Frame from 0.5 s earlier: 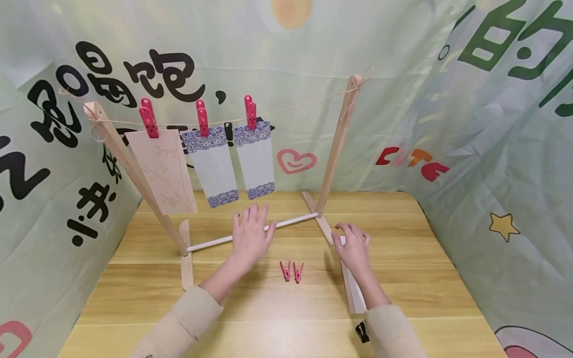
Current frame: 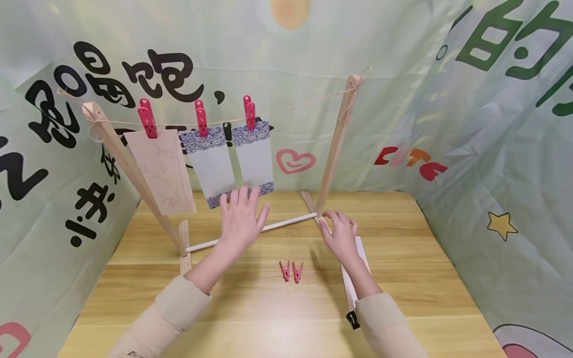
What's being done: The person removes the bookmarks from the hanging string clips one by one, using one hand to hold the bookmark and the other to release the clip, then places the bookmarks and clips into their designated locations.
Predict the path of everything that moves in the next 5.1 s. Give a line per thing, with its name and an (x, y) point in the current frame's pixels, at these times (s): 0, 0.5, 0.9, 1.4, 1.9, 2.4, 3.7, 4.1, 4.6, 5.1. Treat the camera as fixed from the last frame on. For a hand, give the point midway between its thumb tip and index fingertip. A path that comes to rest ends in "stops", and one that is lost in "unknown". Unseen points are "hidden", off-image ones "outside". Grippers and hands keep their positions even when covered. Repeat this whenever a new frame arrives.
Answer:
left hand: (267, 196) (256, 169) (254, 153) (250, 129) (256, 114) (256, 102) (252, 100) stops
right hand: (326, 220) (313, 210) (302, 201) (292, 191) (285, 185) (280, 179) (271, 167) stops

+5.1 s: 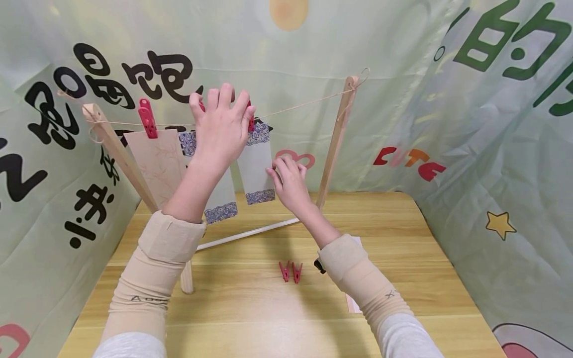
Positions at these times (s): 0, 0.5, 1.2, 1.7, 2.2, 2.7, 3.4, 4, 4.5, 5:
white bookmark with blue patterned ends: (256, 166) (256, 163) (261, 166) (270, 169) (286, 176) (299, 183) (317, 193) (333, 204) (342, 214) (352, 226)
red clothespin: (251, 119) (250, 112) (247, 106) (248, 111) (257, 141) (259, 166) (263, 195) (264, 213) (262, 228) hidden
left hand: (251, 102) (253, 99) (249, 94) (252, 105) (263, 140) (267, 167) (271, 193) (271, 214) (269, 225) (272, 237)
right hand: (273, 171) (273, 170) (278, 170) (288, 173) (303, 180) (317, 187) (334, 199) (349, 209) (358, 218) (370, 230)

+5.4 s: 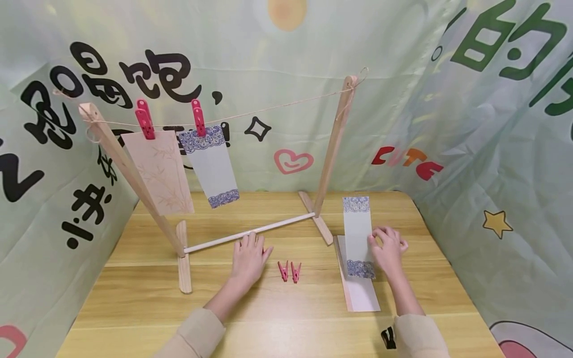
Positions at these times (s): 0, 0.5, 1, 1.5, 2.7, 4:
white bookmark with blue patterned ends: (359, 237) (364, 252) (365, 263) (362, 268) stops
left hand: (271, 246) (271, 255) (273, 259) stops
right hand: (376, 238) (383, 252) (381, 262) (378, 266) stops

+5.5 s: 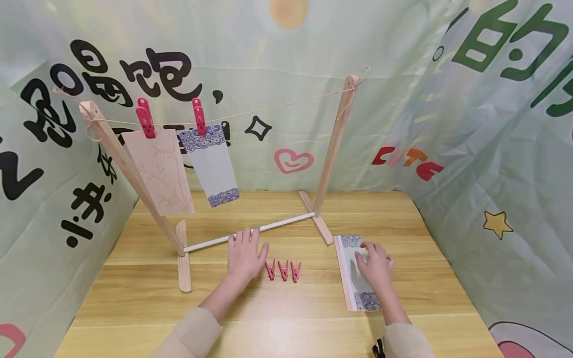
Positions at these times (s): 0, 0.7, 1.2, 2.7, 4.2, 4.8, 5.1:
left hand: (267, 236) (249, 210) (230, 188) (197, 119) (204, 100) stops
right hand: (364, 251) (340, 235) (325, 224) (281, 193) (245, 181) (235, 177) (233, 176)

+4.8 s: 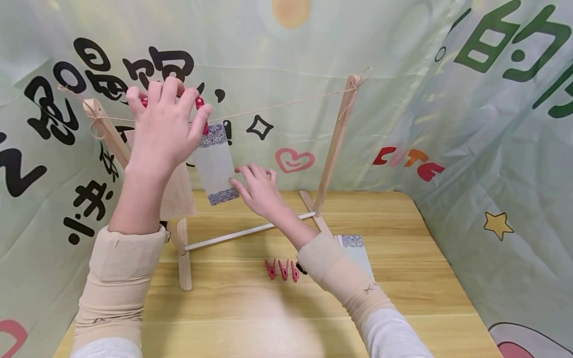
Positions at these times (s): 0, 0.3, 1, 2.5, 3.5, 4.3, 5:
white bookmark with blue patterned ends: (215, 166) (215, 169) (216, 167) (217, 167) (233, 168) (256, 177) (277, 186)
red clothespin: (201, 113) (202, 115) (202, 115) (199, 111) (198, 106) (213, 148) (226, 176)
left hand: (204, 102) (205, 102) (205, 100) (205, 100) (204, 102) (222, 145) (235, 175)
right hand: (236, 176) (235, 175) (235, 181) (238, 181) (254, 182) (275, 190) (295, 197)

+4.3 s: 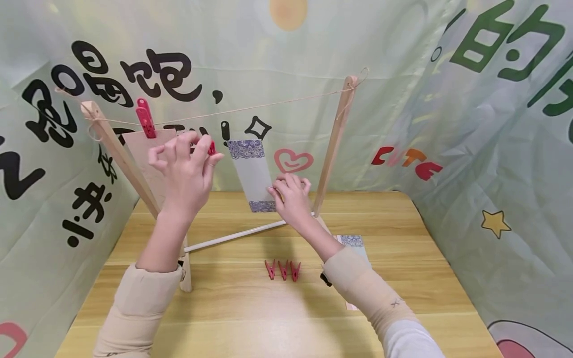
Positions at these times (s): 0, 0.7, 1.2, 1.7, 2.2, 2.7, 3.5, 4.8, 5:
white bookmark with blue patterned ends: (254, 178) (276, 186) (297, 192) (313, 200) (329, 211) (342, 222) (364, 241) (366, 268) (365, 269)
red clothespin: (211, 149) (225, 177) (231, 191) (237, 209) (241, 229) (246, 245) (250, 262) (258, 274) (258, 274)
left hand: (220, 146) (234, 175) (241, 191) (246, 207) (250, 228) (255, 242) (259, 257) stops
right hand: (273, 190) (293, 198) (313, 206) (329, 213) (344, 224) (358, 234) (382, 250) (383, 273) (383, 274)

